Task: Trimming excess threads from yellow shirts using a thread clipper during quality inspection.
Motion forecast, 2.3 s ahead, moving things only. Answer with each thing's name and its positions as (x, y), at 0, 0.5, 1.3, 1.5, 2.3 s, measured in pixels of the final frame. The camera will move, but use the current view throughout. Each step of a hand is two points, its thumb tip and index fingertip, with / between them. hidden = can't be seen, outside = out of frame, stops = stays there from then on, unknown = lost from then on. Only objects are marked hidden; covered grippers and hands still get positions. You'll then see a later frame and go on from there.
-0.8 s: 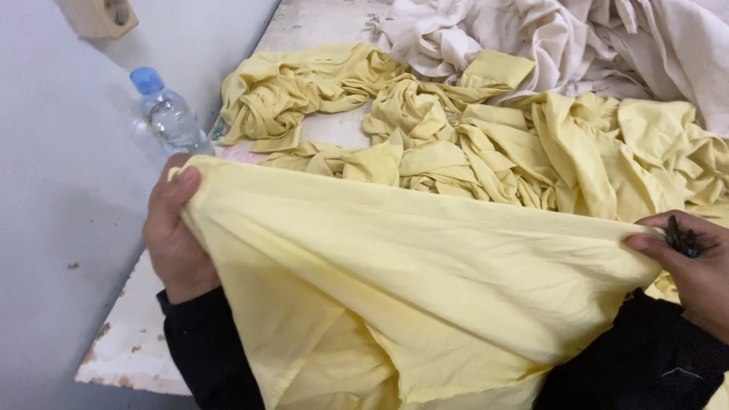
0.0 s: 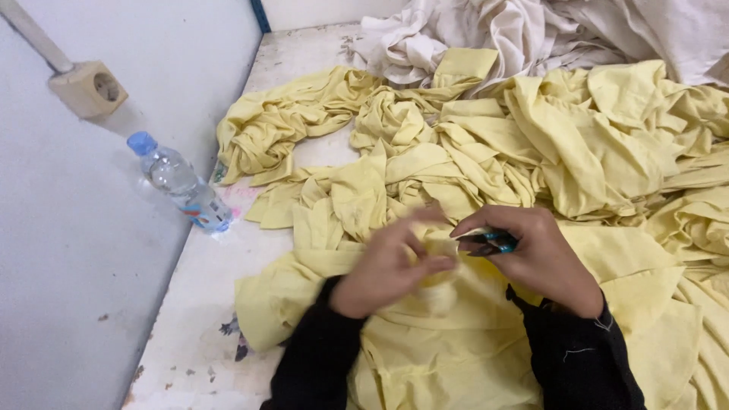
yellow shirt: (442, 317) (453, 305) (437, 291) (426, 279) (426, 305)
black and teal thread clipper: (490, 241) (508, 233) (543, 303) (594, 225) (431, 269)
left hand: (426, 244)/(428, 230) (418, 233)/(421, 230) (394, 214)/(429, 220) (343, 215)/(365, 244) (399, 236)/(452, 226)
right hand: (469, 246)/(458, 232) (472, 245)/(465, 221) (513, 260)/(509, 264) (536, 195)/(558, 200) (426, 284)/(440, 258)

